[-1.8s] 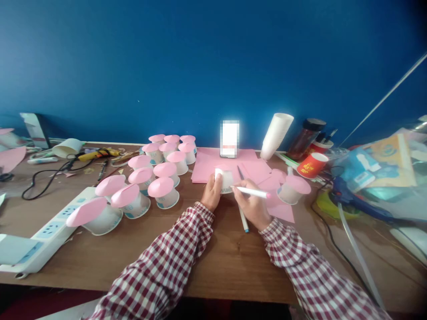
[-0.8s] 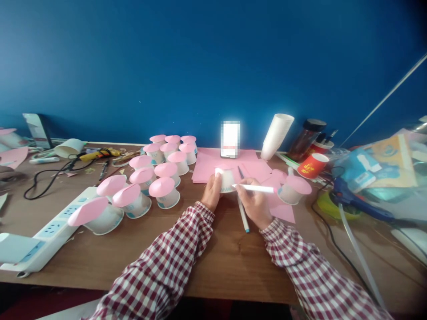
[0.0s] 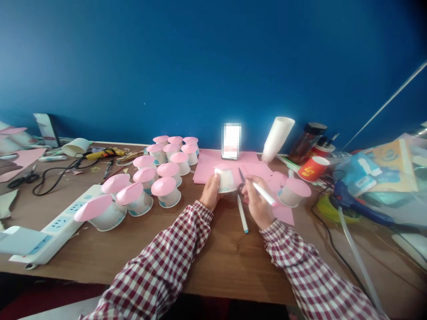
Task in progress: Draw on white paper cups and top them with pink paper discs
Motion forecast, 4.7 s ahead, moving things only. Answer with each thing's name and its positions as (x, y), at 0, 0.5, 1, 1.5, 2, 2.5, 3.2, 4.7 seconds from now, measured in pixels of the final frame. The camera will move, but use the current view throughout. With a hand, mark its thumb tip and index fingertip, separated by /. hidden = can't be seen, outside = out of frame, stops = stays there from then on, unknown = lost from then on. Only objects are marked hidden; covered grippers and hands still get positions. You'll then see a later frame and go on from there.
white paper cup with pink disc top: (225, 180) (223, 178) (223, 178) (229, 186) (232, 184) (235, 181) (200, 186) (190, 186)
white marker with pink end: (262, 192) (250, 192) (251, 191) (251, 188) (254, 187) (257, 185) (216, 183) (241, 199)
left hand: (220, 172)/(225, 172) (218, 171)/(224, 170) (217, 171)/(225, 170) (223, 176)/(235, 175) (221, 174)/(234, 176) (234, 206)/(234, 206) (257, 256)/(245, 246) (253, 240)/(243, 239)
right hand: (249, 182)/(246, 179) (241, 186)/(241, 178) (242, 185)/(243, 176) (237, 186)/(240, 174) (240, 186)/(244, 172) (241, 184)/(249, 169) (204, 194)/(207, 173) (232, 195)/(233, 185)

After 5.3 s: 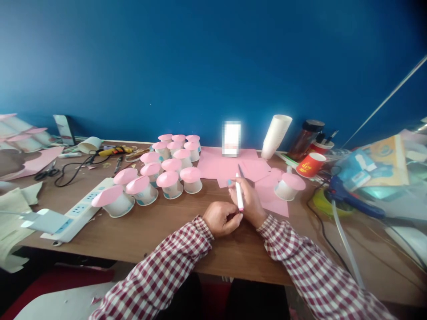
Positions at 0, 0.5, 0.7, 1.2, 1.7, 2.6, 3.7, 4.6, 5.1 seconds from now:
white marker with pink end: (239, 196) (239, 196) (246, 189) (256, 183) (254, 182) (251, 182) (249, 184) stops
left hand: (240, 215)/(231, 223) (242, 217)/(233, 222) (243, 218)/(236, 223) (242, 216)/(236, 221) (240, 198)/(236, 204) (234, 187)/(233, 198) stops
right hand: (231, 189)/(230, 181) (232, 189)/(231, 180) (239, 182)/(238, 175) (251, 174)/(248, 169) (247, 178)/(246, 171) (243, 182)/(243, 171) (243, 181)/(241, 172) (241, 183)/(240, 171) (242, 184)/(240, 172)

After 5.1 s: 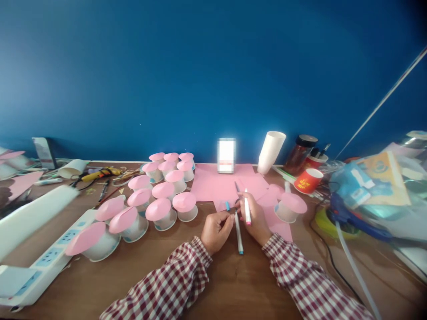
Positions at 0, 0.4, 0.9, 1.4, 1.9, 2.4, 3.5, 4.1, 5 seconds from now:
white paper cup with pink disc top: (290, 206) (290, 206) (290, 206) (290, 206) (290, 206) (288, 208) (237, 200) (233, 208) (225, 199)
white marker with pink end: (247, 209) (247, 209) (248, 209) (251, 208) (258, 222) (315, 215) (256, 202) (251, 209) (272, 208)
left hand: (233, 216)/(233, 228) (233, 215)/(232, 227) (233, 216)/(233, 229) (234, 216)/(234, 227) (234, 216)/(234, 226) (234, 218)/(235, 229) (216, 203)/(216, 195) (227, 210)/(228, 198) (218, 203)/(227, 199)
right hand: (241, 208)/(238, 195) (241, 209)/(238, 195) (242, 206)/(239, 195) (244, 206)/(242, 194) (249, 213)/(248, 203) (289, 210)/(318, 194) (238, 204)/(253, 184) (233, 211)/(249, 187) (265, 199)/(254, 195)

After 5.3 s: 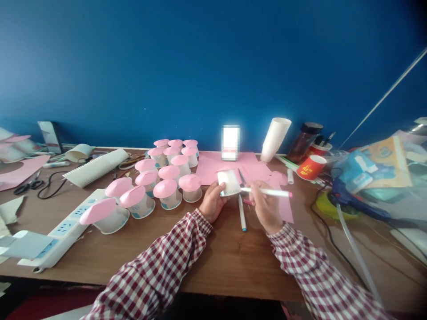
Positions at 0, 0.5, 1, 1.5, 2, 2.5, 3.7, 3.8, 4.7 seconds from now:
white marker with pink end: (267, 192) (268, 185) (268, 183) (284, 180) (270, 182) (267, 181) (258, 191) stops
left hand: (225, 182)/(230, 179) (225, 183)/(230, 180) (225, 183)/(230, 180) (225, 183)/(227, 179) (222, 176)/(229, 176) (220, 172)/(225, 172) (223, 171)/(230, 174) stops
right hand: (254, 184)/(250, 190) (256, 179)/(258, 181) (257, 177)/(259, 179) (273, 172)/(271, 179) (259, 176)/(259, 176) (255, 178)/(255, 178) (245, 188)/(245, 185) stops

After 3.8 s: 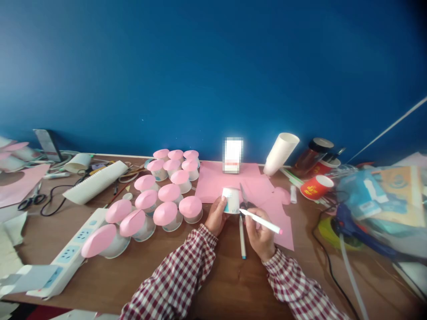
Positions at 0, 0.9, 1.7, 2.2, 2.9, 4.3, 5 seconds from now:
white marker with pink end: (261, 221) (261, 224) (258, 225) (257, 225) (256, 225) (258, 232) (259, 227)

